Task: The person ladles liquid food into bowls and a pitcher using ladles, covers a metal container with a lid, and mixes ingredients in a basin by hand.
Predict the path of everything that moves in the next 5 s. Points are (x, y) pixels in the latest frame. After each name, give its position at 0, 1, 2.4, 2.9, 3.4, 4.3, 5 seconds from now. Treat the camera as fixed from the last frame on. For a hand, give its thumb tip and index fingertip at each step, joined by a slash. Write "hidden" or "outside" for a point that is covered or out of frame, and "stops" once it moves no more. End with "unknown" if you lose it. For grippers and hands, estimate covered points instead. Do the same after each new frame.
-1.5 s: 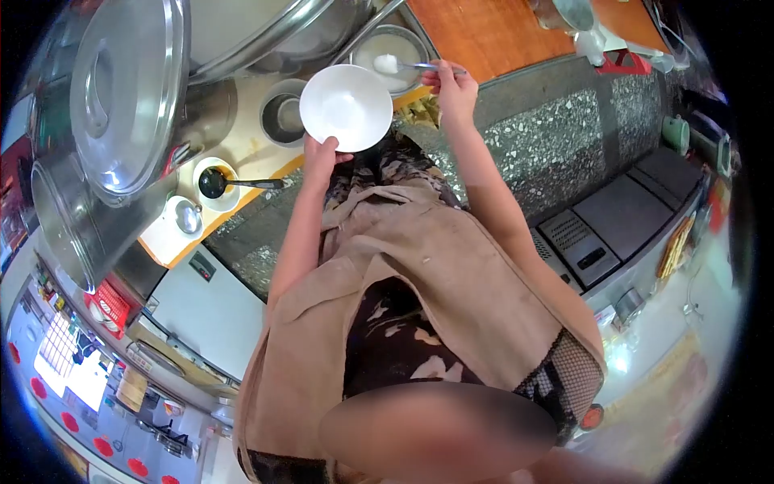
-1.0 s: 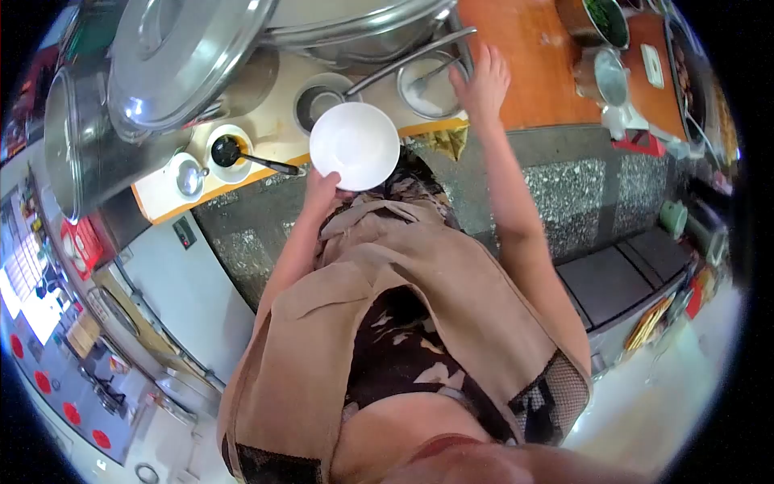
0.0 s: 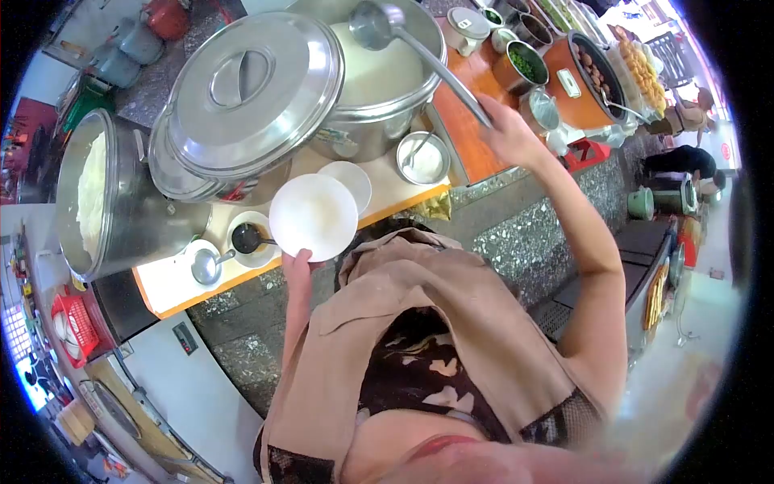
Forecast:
white serving bowl: (313, 218) (383, 137) (345, 94) (350, 90) (354, 89) (350, 89) (348, 89)
long-handled deep steel ladle: (402, 35) (477, 40) (483, 53) (486, 33) (488, 26) (483, 25) (474, 27)
left hand: (308, 250)/(301, 233) (360, 161)/(352, 146) (322, 120)/(326, 111) (328, 115)/(326, 106) (331, 113)/(329, 104) (327, 115)/(325, 106) (325, 116)/(329, 107)
right hand: (484, 130)/(474, 102) (560, 136)/(535, 115) (624, 207)/(599, 151) (630, 195)/(606, 139) (639, 206)/(616, 143) (637, 209)/(621, 147) (630, 208)/(620, 145)

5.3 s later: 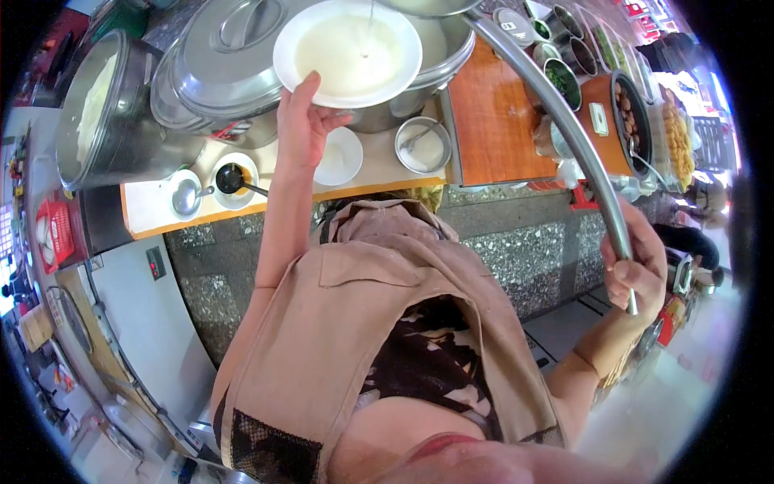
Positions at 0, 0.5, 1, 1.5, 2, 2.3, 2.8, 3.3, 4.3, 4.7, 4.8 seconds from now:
white serving bowl: (347, 53) (300, 88) (234, 150) (217, 221) (246, 204) (236, 204) (228, 190) (237, 217) (130, 320) (84, 292) (75, 285)
long-handled deep steel ladle: (476, 19) (452, 33) (426, 86) (362, 153) (354, 148) stops
large domed steel lid: (248, 33) (248, 33) (248, 33) (248, 33) (248, 33) (254, 29) (397, 2) outside (93, 210) hidden hidden
left hand: (312, 77)/(317, 68) (271, 122)/(279, 106) (222, 198)/(223, 174) (222, 261)/(214, 241) (237, 249)/(238, 226) (225, 251)/(224, 229) (221, 237)/(227, 217) (231, 262)/(228, 237) (125, 350)/(128, 340) (79, 315)/(84, 306) (70, 308)/(74, 299)
right hand: (623, 263)/(613, 193) (539, 184)/(538, 141) (514, 189)/(513, 170) (453, 149)/(441, 140) (369, 102)/(373, 105) (239, 22)/outside outside outside (119, 258)/(119, 252) (72, 283)/(76, 277) (64, 278)/(68, 272)

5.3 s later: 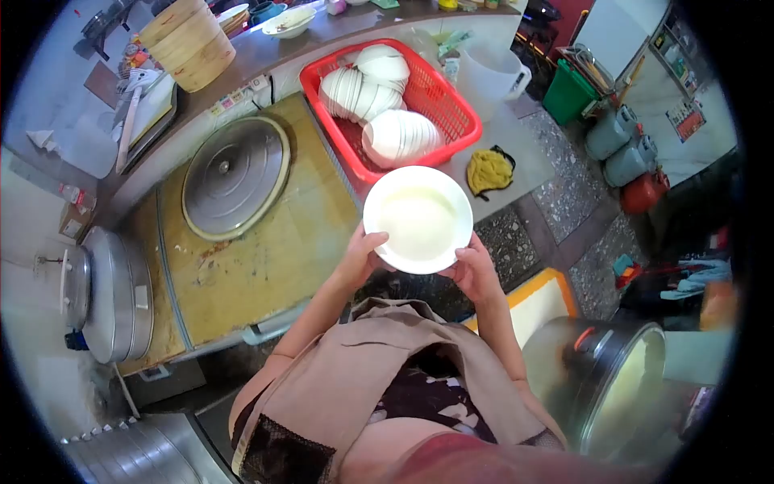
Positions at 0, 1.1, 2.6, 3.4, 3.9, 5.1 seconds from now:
white serving bowl: (417, 219) (333, 8) (341, 107) stops
white bowl with food scraps and utensil: (289, 21) (269, 29) (253, 52) (253, 52) hidden hidden
translucent plastic pitcher: (489, 80) (489, 80) (484, 84) (540, 247) (506, 345) (503, 342)
shallow steel ladle: (506, 429) (506, 429) (506, 429) (506, 429) (506, 429) (613, 394)
left hand: (384, 233)/(388, 214) (262, 41)/(265, 41) (518, 124)/(519, 125) (521, 267)/(520, 266) (517, 354)/(507, 356) (505, 350)/(494, 358)
right hand: (458, 250)/(450, 224) (355, 15)/(355, 17) (515, 85)/(512, 99) (508, 383)/(514, 381) (511, 443)/(512, 441) (616, 419)/(617, 422)

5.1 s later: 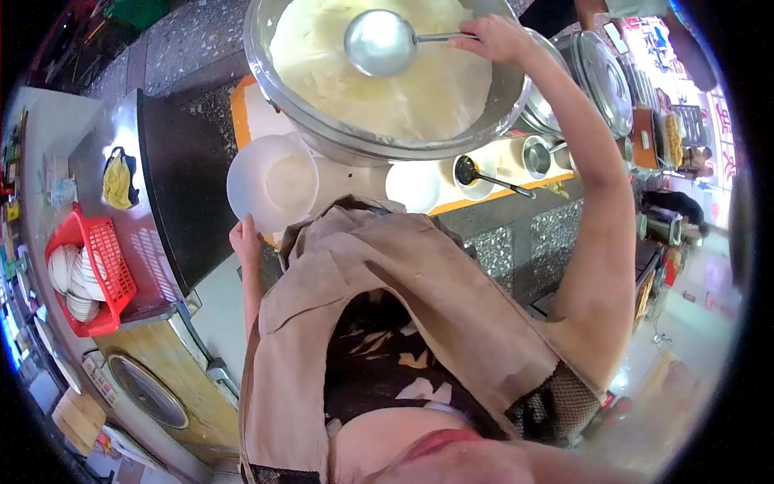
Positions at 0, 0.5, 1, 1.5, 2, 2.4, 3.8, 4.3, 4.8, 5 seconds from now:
translucent plastic pitcher: (273, 184) (224, 197) (243, 197) (268, 182) (270, 182) (269, 173) stops
shallow steel ladle: (382, 42) (385, 52) (388, 51) (374, 32) (334, 39) (385, 29) (384, 26) (341, 20) (392, 25) (390, 32)
left hand: (248, 214)/(258, 227) (180, 259)/(186, 258) (139, 288)/(168, 274) (153, 260)/(175, 243) (135, 249)/(169, 239) (133, 248)/(149, 229) (155, 261)/(149, 233) (121, 239)/(153, 224) (127, 246)/(164, 228) (121, 243)/(160, 226)
right hand: (454, 41)/(471, 36) (442, 43)/(463, 39) (444, 46)/(464, 44) (461, 23)/(484, 24) (493, 7)/outside (437, 43)/(464, 58) (435, 40)/(463, 58) (477, 8)/(530, 30) (451, 36)/(479, 45) (442, 46)/(465, 56)

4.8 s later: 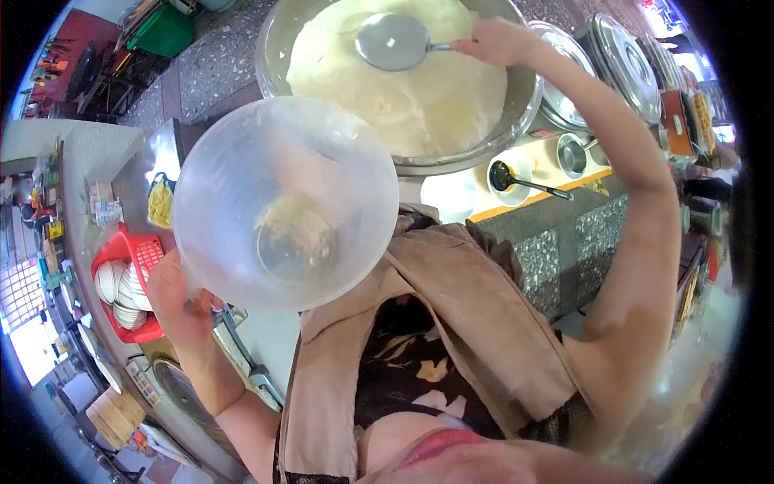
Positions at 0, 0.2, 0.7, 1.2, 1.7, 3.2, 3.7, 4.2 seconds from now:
shallow steel ladle: (393, 42) (397, 48) (401, 52) (410, 80) (420, 92) hidden hidden hidden
left hand: (165, 267)/(197, 251) (160, 265)/(193, 249) (157, 271)/(191, 254) (159, 273)/(185, 256) (152, 277)/(182, 258) unknown
right hand: (453, 44)/(485, 47) (450, 54)/(477, 61) (451, 58)/(480, 67) (466, 64)/(479, 60) (469, 69)/(486, 57) unknown

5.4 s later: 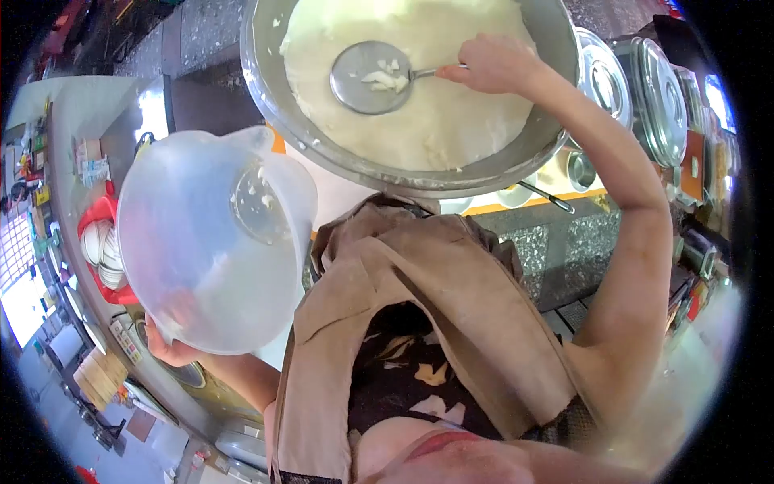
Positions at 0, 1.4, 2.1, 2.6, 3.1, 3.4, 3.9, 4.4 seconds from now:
translucent plastic pitcher: (218, 237) (230, 217) (126, 184) (98, 155) (96, 162) stops
shallow steel ladle: (373, 77) (317, 43) (130, 18) (537, 256) (445, 197) (435, 196) stops
left hand: (153, 337)/(154, 314) (153, 301)/(156, 273) (103, 221)/(117, 220) (107, 164)/(98, 163) (149, 235)/(145, 231) (223, 324)/(222, 320) (160, 358)/(162, 365) (159, 374)/(162, 376)
right hand: (445, 70)/(480, 72) (494, 40)/(558, 35) (216, 67)/(261, 95) (528, 279)/(513, 283) (485, 226)/(490, 222) (484, 184)/(496, 174) (284, 272)/(279, 261) (206, 319)/(207, 314)

